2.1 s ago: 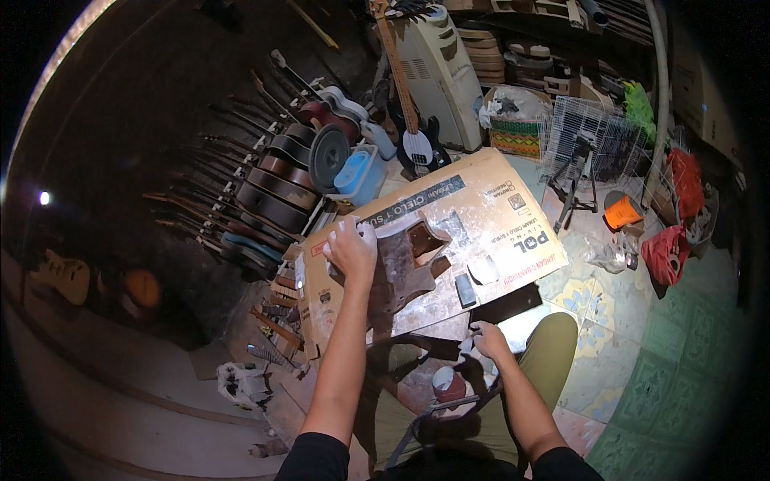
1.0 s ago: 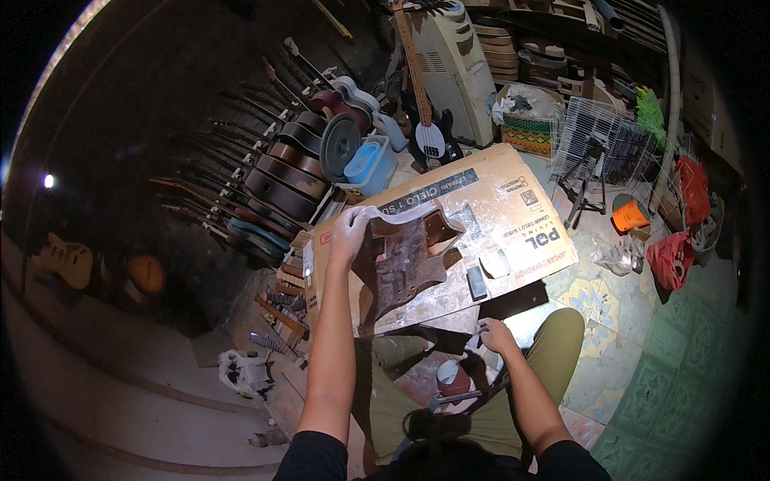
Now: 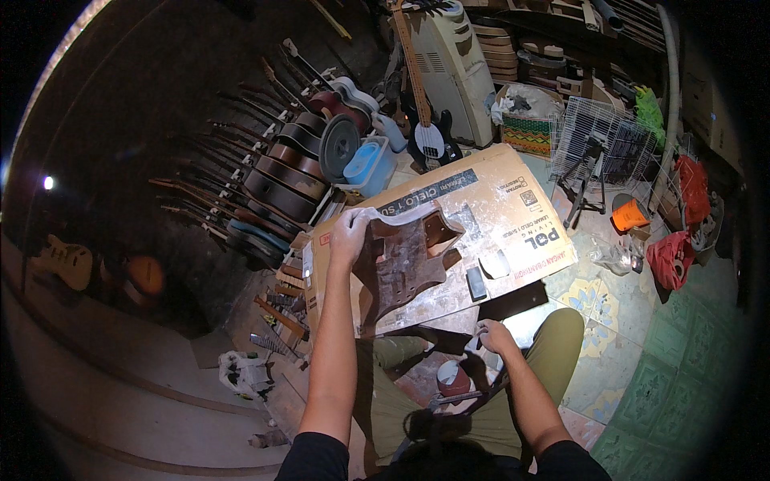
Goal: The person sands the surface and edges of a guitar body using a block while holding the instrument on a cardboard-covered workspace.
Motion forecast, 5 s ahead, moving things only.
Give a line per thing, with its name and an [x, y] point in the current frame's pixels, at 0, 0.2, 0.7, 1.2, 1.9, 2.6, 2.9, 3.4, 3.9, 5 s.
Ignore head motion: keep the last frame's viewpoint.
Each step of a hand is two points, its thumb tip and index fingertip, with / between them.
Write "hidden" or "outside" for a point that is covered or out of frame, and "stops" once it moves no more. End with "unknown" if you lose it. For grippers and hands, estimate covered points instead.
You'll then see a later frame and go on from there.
unfinished wooden guitar body: [404, 255] [405, 256] [405, 256] [405, 256] [403, 260] [403, 260] [403, 260] [403, 261] [408, 269] [436, 333]
left hand: [365, 214]/[366, 211] [362, 213]/[365, 212] [370, 214]/[367, 213] [360, 213]/[360, 218] [352, 230]/[357, 237] [351, 231]/[356, 238] [352, 231]/[356, 238] [353, 232]/[357, 239] [408, 269]/[378, 261] [462, 377]/[458, 355]
right hand: [483, 335]/[478, 326] [483, 335]/[478, 326] [484, 335]/[479, 326] [483, 335]/[478, 329] [483, 336]/[478, 330] [481, 337]/[475, 330] [481, 337]/[476, 331] [482, 339]/[476, 329] [485, 341]/[480, 331] [506, 345]/[507, 342]

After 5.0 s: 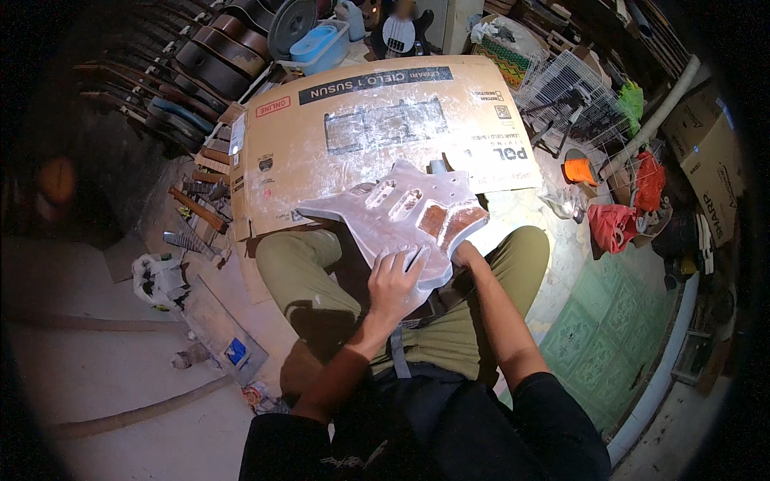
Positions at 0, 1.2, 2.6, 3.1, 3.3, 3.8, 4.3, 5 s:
unfinished wooden guitar body: [399, 222] [396, 217] [387, 167] [380, 145] [379, 141] [374, 139] [371, 131] [368, 129]
left hand: [425, 278]/[425, 251] [420, 279]/[421, 251] [388, 167]/[362, 142] [376, 131]/[351, 112] [374, 129]/[350, 111] [368, 114]/[344, 100] [354, 96]/[337, 91] [350, 92]/[331, 91]

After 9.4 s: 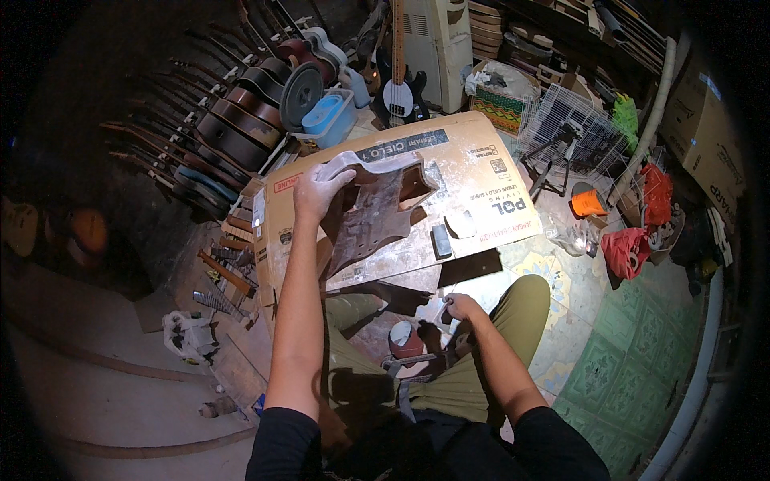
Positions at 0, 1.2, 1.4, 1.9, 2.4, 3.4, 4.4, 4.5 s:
unfinished wooden guitar body: [371, 207] [394, 253] [393, 262] [409, 288] [407, 291] [409, 291] [402, 239] [403, 237]
piece of sandpaper: [445, 310] [490, 265] [487, 279] [473, 301] [455, 335] [466, 340] [470, 240] [468, 234]
left hand: [352, 174]/[337, 172] [407, 267]/[380, 247] [414, 294]/[396, 271] [435, 350]/[436, 330] [436, 353]/[438, 332] [437, 352]/[435, 331] [396, 253]/[400, 224] [396, 251]/[399, 224]
right hand: [450, 305]/[445, 302] [491, 262]/[480, 260] [499, 259]/[485, 266] [465, 302]/[482, 275] [443, 338]/[455, 306] [461, 346]/[467, 323] [468, 252]/[470, 235] [465, 246]/[466, 230]

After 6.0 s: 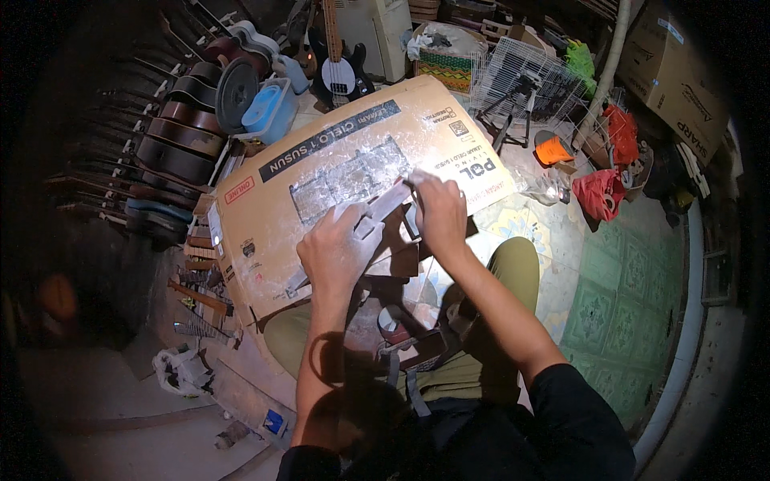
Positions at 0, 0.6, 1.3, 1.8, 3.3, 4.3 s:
unfinished wooden guitar body: [367, 228] [349, 205] [336, 220] [329, 220] [335, 234] [335, 225]
piece of sandpaper: [411, 183] [432, 176] [363, 167] [345, 166] [373, 203] [436, 193]
small grey sanding block: [411, 221] [411, 221] [410, 220] [415, 214] [386, 214] [443, 192]
left hand: [372, 228]/[361, 215] [344, 191]/[322, 177] [350, 175]/[340, 163] [332, 171]/[327, 160] [366, 216]/[323, 175] [334, 209]/[319, 176]
right hand: [423, 204]/[412, 187] [431, 192]/[428, 177] [412, 205]/[422, 198] [411, 226]/[419, 210] [398, 199]/[368, 169] [429, 202]/[439, 176]

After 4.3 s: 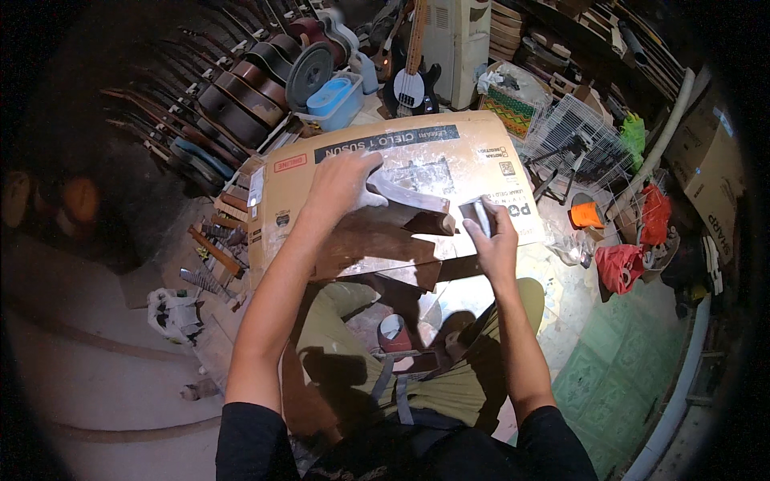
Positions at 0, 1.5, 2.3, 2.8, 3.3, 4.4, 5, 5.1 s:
unfinished wooden guitar body: [379, 216] [373, 206] [368, 204] [370, 198] [371, 202] [372, 211] stops
piece of sandpaper: [476, 216] [447, 209] [461, 197] [453, 192] [455, 190] [468, 193] [446, 207] [449, 201]
small grey sanding block: [482, 218] [451, 210] [465, 199] [458, 192] [460, 189] [473, 194] [449, 208] [452, 202]
left hand: [382, 203]/[378, 168] [422, 198]/[423, 197] [418, 199]/[418, 199] [421, 199]/[421, 199] [426, 196]/[426, 197] stops
right hand: [468, 222]/[482, 202] [448, 210]/[458, 192] [455, 207]/[466, 192] [448, 213]/[453, 192] [452, 207]/[460, 191] [462, 201]/[473, 185] [449, 213]/[454, 194] [450, 211]/[455, 194]

